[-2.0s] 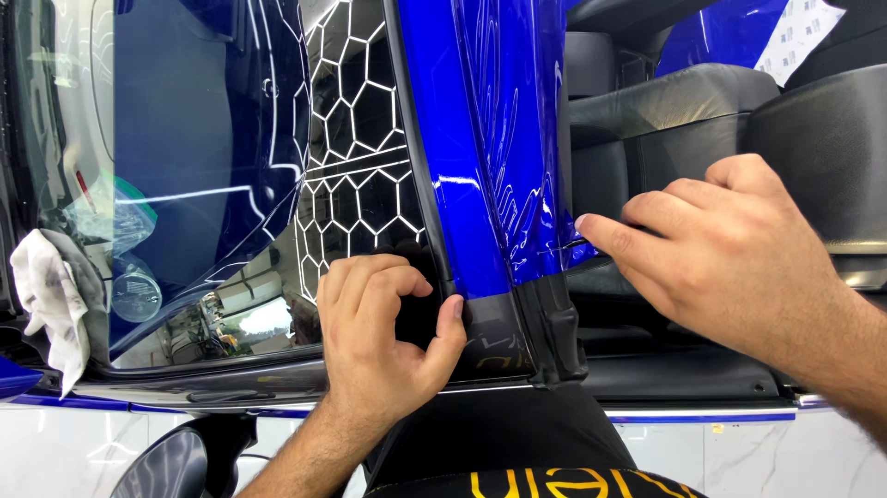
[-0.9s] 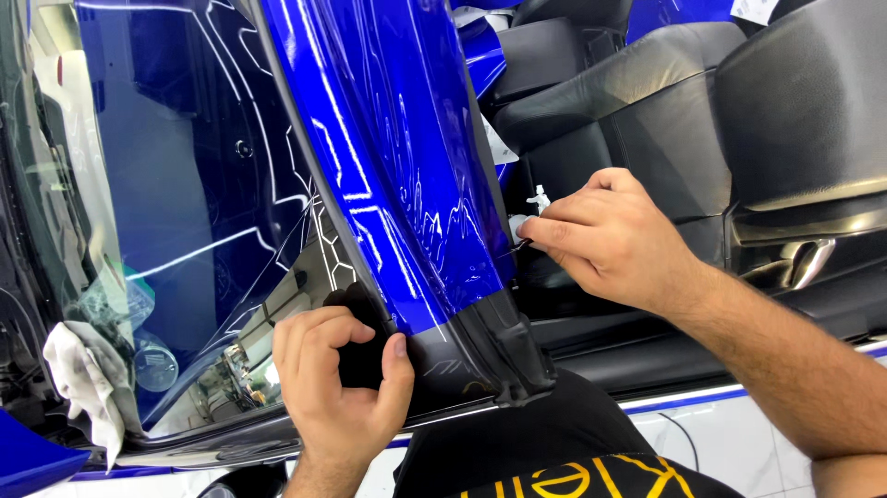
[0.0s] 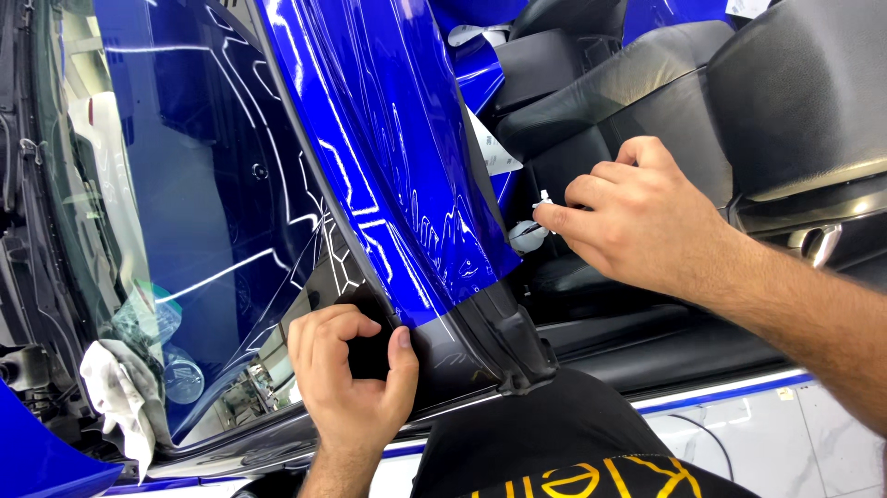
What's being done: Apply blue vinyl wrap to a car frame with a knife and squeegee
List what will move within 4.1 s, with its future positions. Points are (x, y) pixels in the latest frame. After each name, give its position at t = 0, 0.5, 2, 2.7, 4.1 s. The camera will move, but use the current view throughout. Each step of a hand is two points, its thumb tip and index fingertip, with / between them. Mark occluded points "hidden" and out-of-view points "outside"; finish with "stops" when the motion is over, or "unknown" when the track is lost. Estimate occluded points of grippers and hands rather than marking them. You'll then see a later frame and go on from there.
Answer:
slim black and red knife: (537, 230) (548, 225) (558, 306) outside outside
small blue vinyl offcut: hidden (490, 264) (472, 296) (405, 381) outside
left hand: (398, 331)/(375, 333) (398, 327)/(374, 329) (393, 320)/(374, 333) (403, 371)/(417, 365) outside
right hand: (559, 206)/(550, 214) (518, 238)/(540, 274) (506, 290)/(521, 297) (404, 474)/(418, 465) outside

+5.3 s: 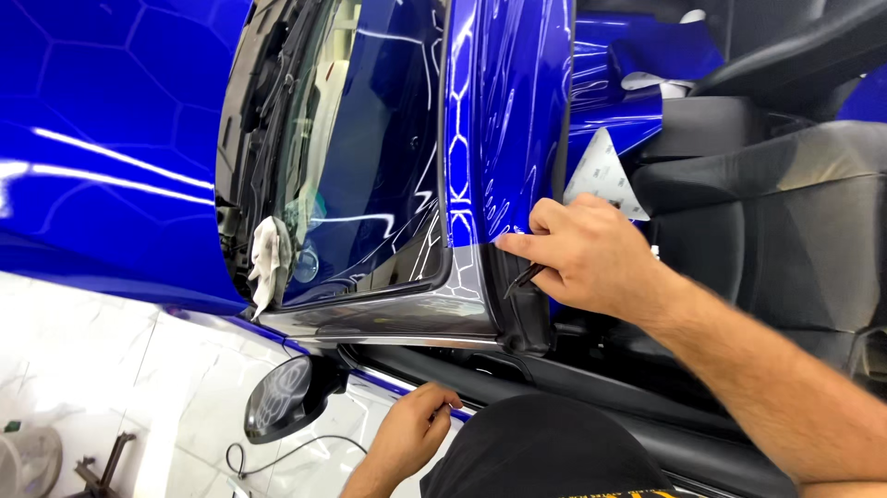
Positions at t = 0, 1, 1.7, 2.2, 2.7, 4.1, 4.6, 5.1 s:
slim black and red knife: (525, 278) (511, 282) (517, 271) (429, 373) (357, 459) hidden hidden hidden
left hand: (441, 410)/(457, 410) (412, 466)/(429, 456) outside unknown
right hand: (541, 255)/(502, 240) (486, 287)/(493, 231) (481, 283)/(490, 221) (461, 391)/(458, 381) (364, 487)/(369, 464) unknown

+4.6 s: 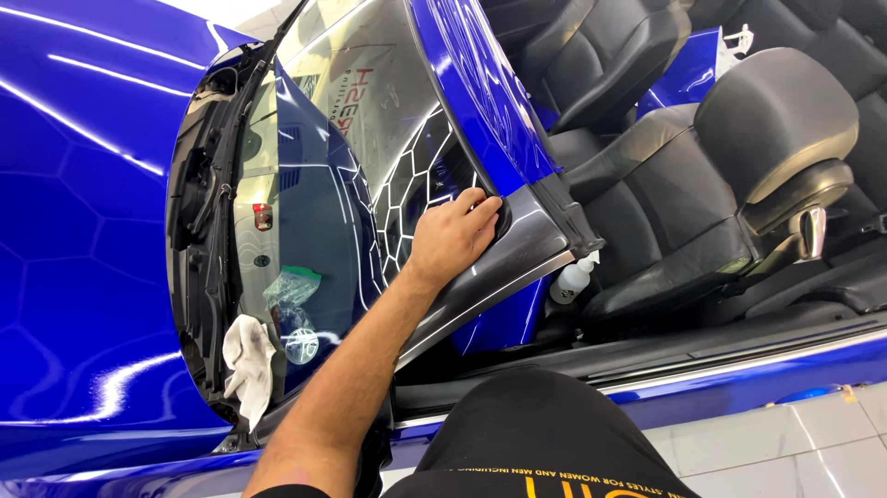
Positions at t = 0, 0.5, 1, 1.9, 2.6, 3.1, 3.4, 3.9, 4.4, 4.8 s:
slim black and red knife: hidden hidden (584, 233) (531, 207) stops
left hand: (494, 218)/(496, 204) (493, 227)/(501, 209) (499, 231)/(494, 205) (496, 230)/(493, 203) (496, 232)/(493, 203) (497, 232)/(495, 201) (496, 231)/(494, 201) (496, 232)/(494, 202) (489, 203)/(487, 188) (490, 199)/(487, 191)

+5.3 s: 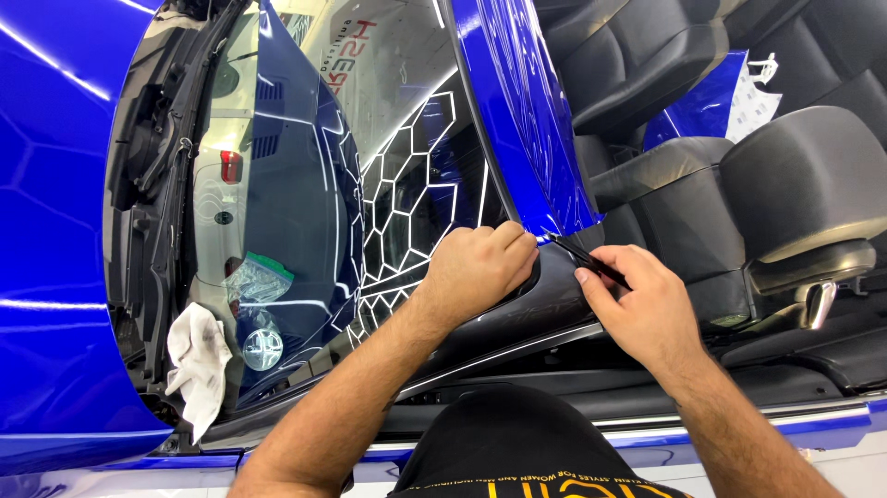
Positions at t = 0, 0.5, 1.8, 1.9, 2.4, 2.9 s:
slim black and red knife: (590, 261) (582, 248) (601, 245) (598, 245) (521, 233) (514, 238)
left hand: (532, 254)/(527, 244) (532, 245)/(528, 237) (533, 236)/(528, 230) (532, 235)/(531, 229) (491, 212)/(495, 206) (477, 207)/(477, 197)
right hand: (583, 268)/(594, 258) (563, 272)/(567, 257) (580, 254)/(581, 243) (577, 252)/(578, 241) (524, 240)/(535, 232) (526, 242)/(537, 231)

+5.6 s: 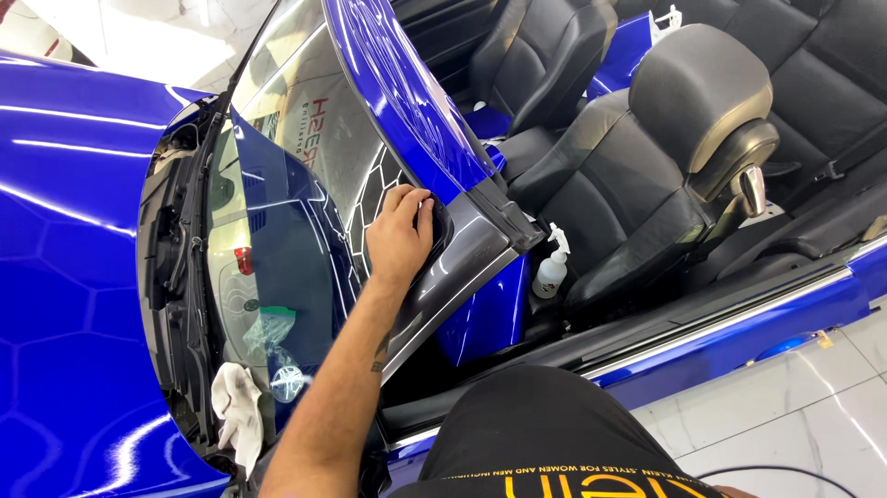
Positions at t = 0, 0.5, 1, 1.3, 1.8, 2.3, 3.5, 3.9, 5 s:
slim black and red knife: hidden hidden hidden (677, 484) outside hidden hidden hidden hidden
left hand: (431, 201)/(428, 195) (428, 204)/(430, 187) (434, 206)/(427, 195) (438, 206)/(433, 197) (443, 208)/(439, 199) (446, 206)/(441, 196) (437, 210)/(435, 194) (419, 204)/(419, 188) (397, 147)/(400, 141)

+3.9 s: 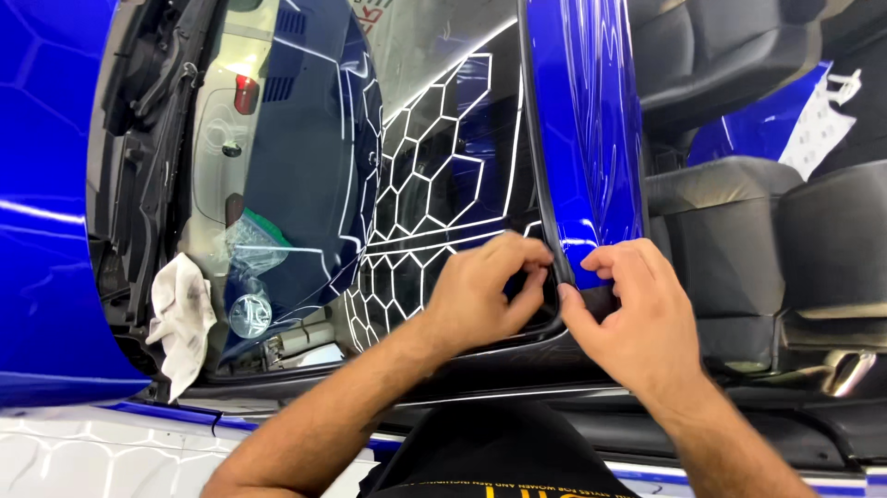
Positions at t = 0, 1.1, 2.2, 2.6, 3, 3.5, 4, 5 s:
left hand: (546, 276)/(561, 261) (569, 190)/(575, 179) outside outside outside (272, 492)/(269, 478) (292, 412)/(301, 402) (419, 263)/(423, 258)
right hand: (564, 286)/(582, 267) (564, 268)/(581, 256) (583, 237)/(597, 237) (582, 230)/(585, 233) (570, 220)/(598, 224) (570, 229)/(591, 219) (563, 235)/(580, 239) (575, 235)/(587, 245)

